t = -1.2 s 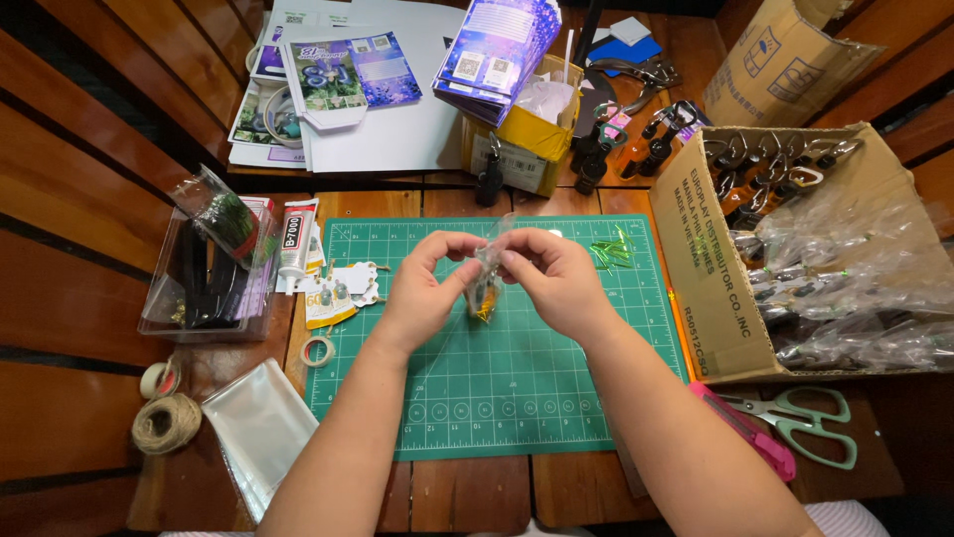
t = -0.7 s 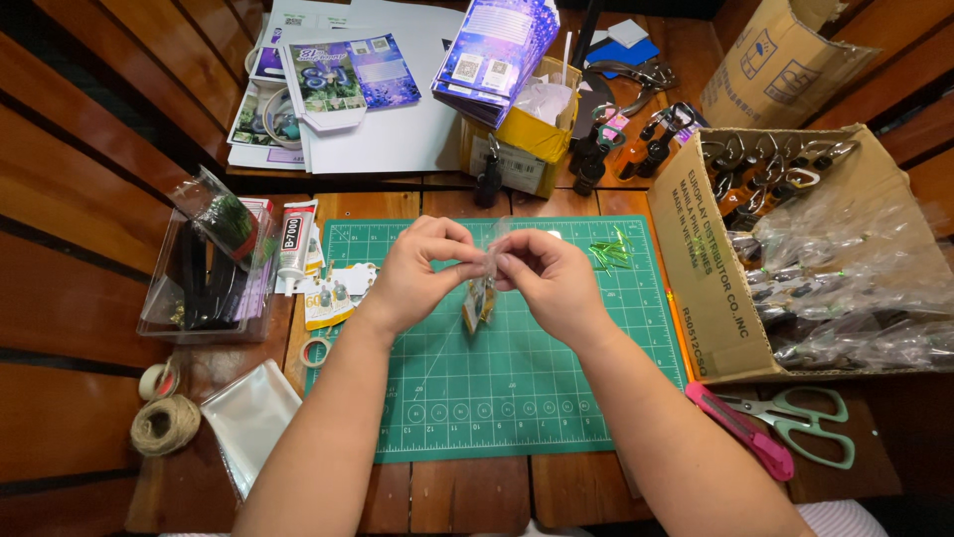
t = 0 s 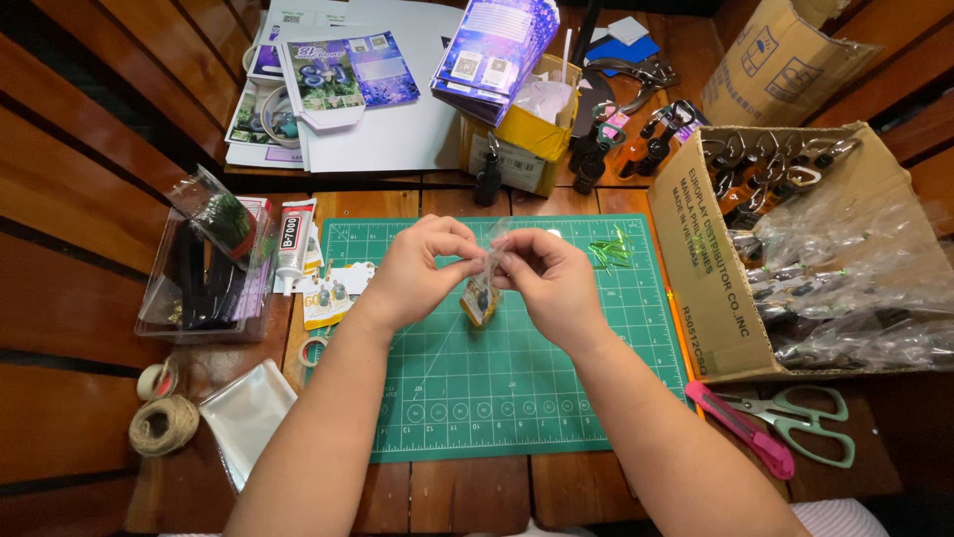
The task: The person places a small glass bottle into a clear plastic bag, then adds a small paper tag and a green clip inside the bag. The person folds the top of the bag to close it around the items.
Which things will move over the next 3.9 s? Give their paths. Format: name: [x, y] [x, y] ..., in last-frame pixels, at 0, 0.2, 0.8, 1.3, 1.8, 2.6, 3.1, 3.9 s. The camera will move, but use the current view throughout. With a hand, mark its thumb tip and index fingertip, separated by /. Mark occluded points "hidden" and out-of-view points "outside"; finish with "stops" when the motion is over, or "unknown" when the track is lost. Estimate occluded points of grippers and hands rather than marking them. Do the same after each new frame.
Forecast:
clear plastic bag with small bottle and yellow tag: [481, 289] [482, 290] [482, 286] [485, 288] [490, 286] [497, 277] [500, 276] [506, 276]
left hand: [484, 262]/[483, 263] [484, 260]/[484, 263] [484, 259]/[482, 263] [487, 263]/[488, 262] [484, 265]/[493, 258] [506, 255]/[497, 251] [515, 263]/[505, 252] [515, 265]/[507, 266]
right hand: [505, 256]/[494, 248] [506, 255]/[496, 247] [505, 255]/[496, 248] [506, 253]/[499, 245] [508, 254]/[498, 239] [510, 279]/[519, 258] [507, 279]/[516, 268] [524, 244]/[512, 229]

